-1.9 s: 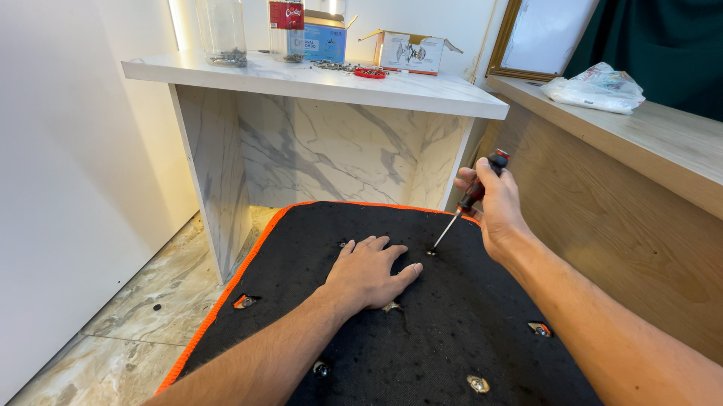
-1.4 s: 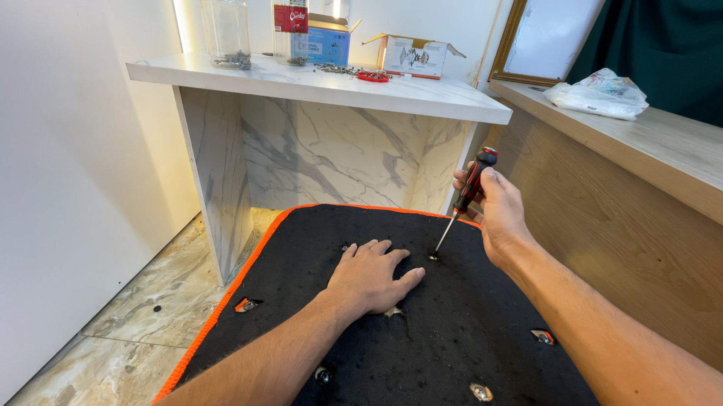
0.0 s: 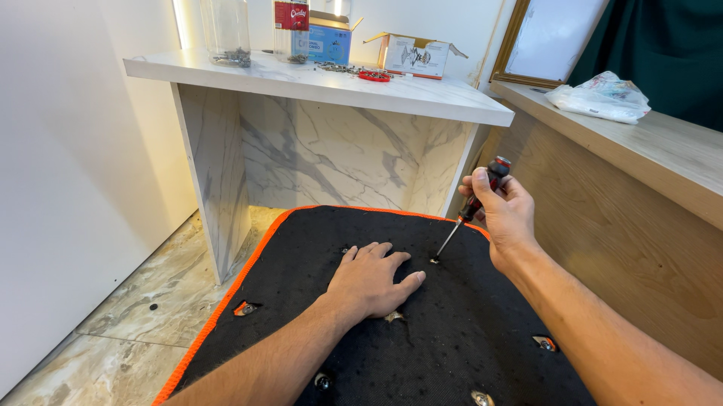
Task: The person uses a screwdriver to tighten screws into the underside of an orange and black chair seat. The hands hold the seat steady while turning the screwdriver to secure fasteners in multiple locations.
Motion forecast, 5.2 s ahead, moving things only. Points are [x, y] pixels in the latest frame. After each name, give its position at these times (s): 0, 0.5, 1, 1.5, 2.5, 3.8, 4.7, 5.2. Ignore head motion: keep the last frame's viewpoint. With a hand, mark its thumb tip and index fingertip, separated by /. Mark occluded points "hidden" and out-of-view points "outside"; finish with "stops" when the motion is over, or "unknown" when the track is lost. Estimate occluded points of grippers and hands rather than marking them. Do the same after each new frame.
red and black screwdriver: [471, 206] [468, 202] [480, 211] [479, 211] [464, 199] [476, 187] [478, 199] [491, 194]
left hand: [420, 278]/[403, 256] [419, 278]/[402, 256] [419, 280]/[402, 256] [419, 280]/[402, 255] [418, 282]/[402, 257] [454, 274]/[438, 247] [449, 278]/[432, 252] [467, 279]/[454, 250]
right hand: [478, 170]/[473, 179] [478, 171]/[475, 176] [497, 181]/[483, 185] [488, 169]/[480, 180] [468, 161]/[463, 158] [484, 149]/[481, 152] [485, 160]/[474, 167] [510, 153]/[492, 160]

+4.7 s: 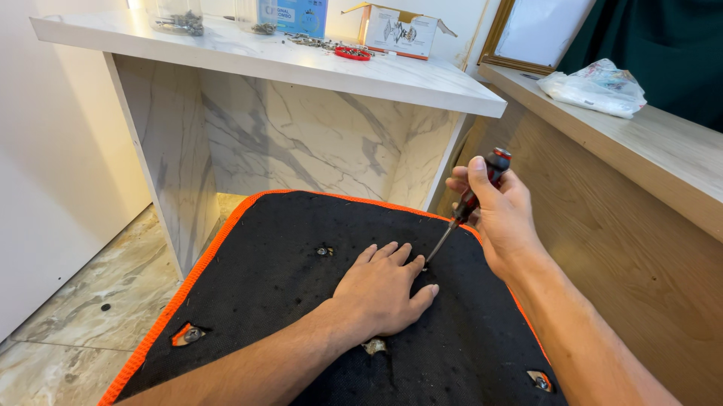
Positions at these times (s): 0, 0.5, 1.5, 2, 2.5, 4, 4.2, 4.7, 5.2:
red and black screwdriver: [469, 203] [483, 198] [472, 207] [475, 210] [463, 212] [477, 217] [465, 211] [479, 215] [476, 212]
left hand: [432, 290]/[415, 257] [453, 293]/[439, 257] [438, 302]/[428, 271] unknown
right hand: [479, 158]/[466, 165] [508, 151]/[486, 158] [495, 172]/[473, 175] [493, 178]/[479, 175] [474, 180]/[465, 179] [490, 178]/[480, 186] [477, 186]/[475, 184] [487, 174]/[489, 181] [487, 177]/[482, 180]

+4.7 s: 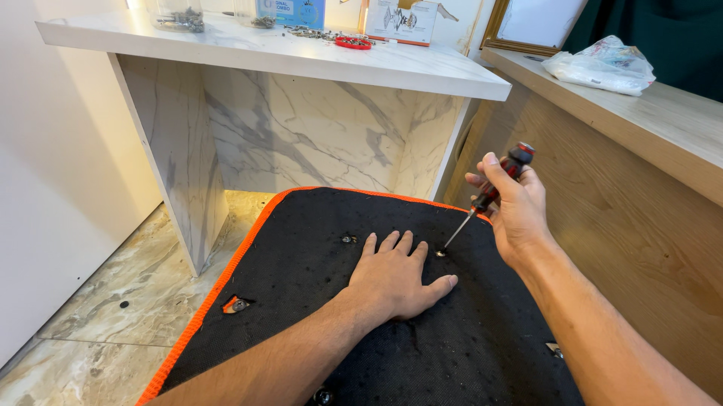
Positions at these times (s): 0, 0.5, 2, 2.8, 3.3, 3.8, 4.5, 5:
red and black screwdriver: [487, 196] [484, 193] [484, 193] [480, 191] [474, 189] [482, 193] [475, 189] [486, 193]
right hand: [494, 154]/[495, 162] [494, 158]/[489, 161] [499, 156]/[486, 163] [506, 151]/[487, 158] [482, 156]/[477, 158] [489, 157]/[490, 164] stops

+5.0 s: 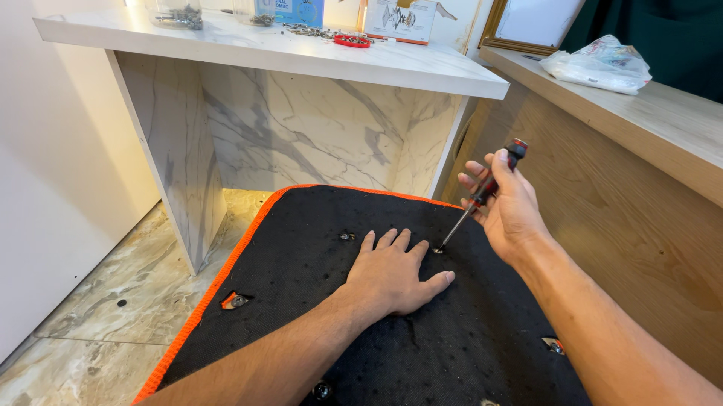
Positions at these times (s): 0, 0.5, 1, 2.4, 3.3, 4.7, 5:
right hand: [503, 154]/[490, 161] [486, 151]/[482, 160] [497, 152]/[489, 160] [491, 157]/[489, 156] [487, 147]/[478, 154] [503, 144]/[496, 156] [494, 150]/[498, 155]

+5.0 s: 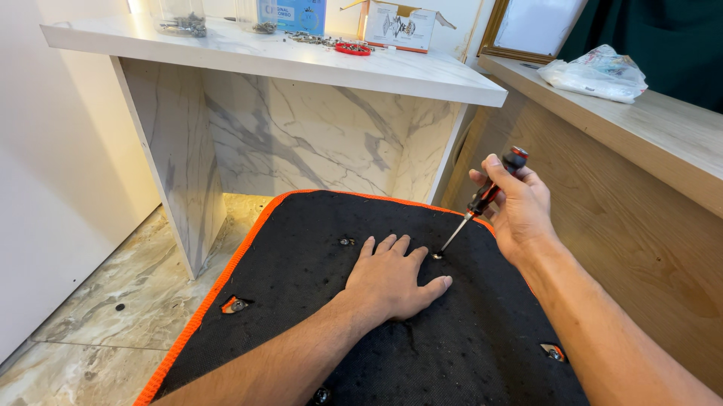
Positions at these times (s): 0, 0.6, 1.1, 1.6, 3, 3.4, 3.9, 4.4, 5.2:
right hand: [493, 157]/[497, 162] [489, 159]/[479, 162] [501, 156]/[496, 164] [504, 159]/[486, 165] [504, 162]/[487, 167] [510, 158]/[487, 163] [507, 161]/[492, 164] [491, 163]/[499, 169] [494, 158]/[488, 166]

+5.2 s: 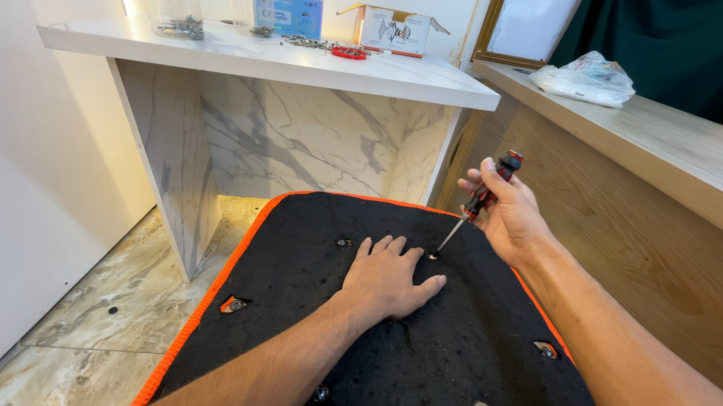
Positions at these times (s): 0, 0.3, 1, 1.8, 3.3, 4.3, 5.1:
red and black screwdriver: [479, 200] [475, 199] [487, 206] [490, 204] [495, 210] [525, 254] [419, 227]
left hand: [439, 281]/[416, 248] [439, 281]/[416, 249] [440, 281]/[415, 249] [440, 282]/[415, 248] [432, 279]/[425, 252] [404, 275]/[363, 239] [362, 269]/[338, 244]
right hand: [489, 161]/[483, 169] [476, 169]/[485, 170] [491, 172]/[490, 171] [496, 165]/[496, 164] [508, 186]/[510, 185] [546, 238]/[562, 253] [436, 205]/[450, 213]

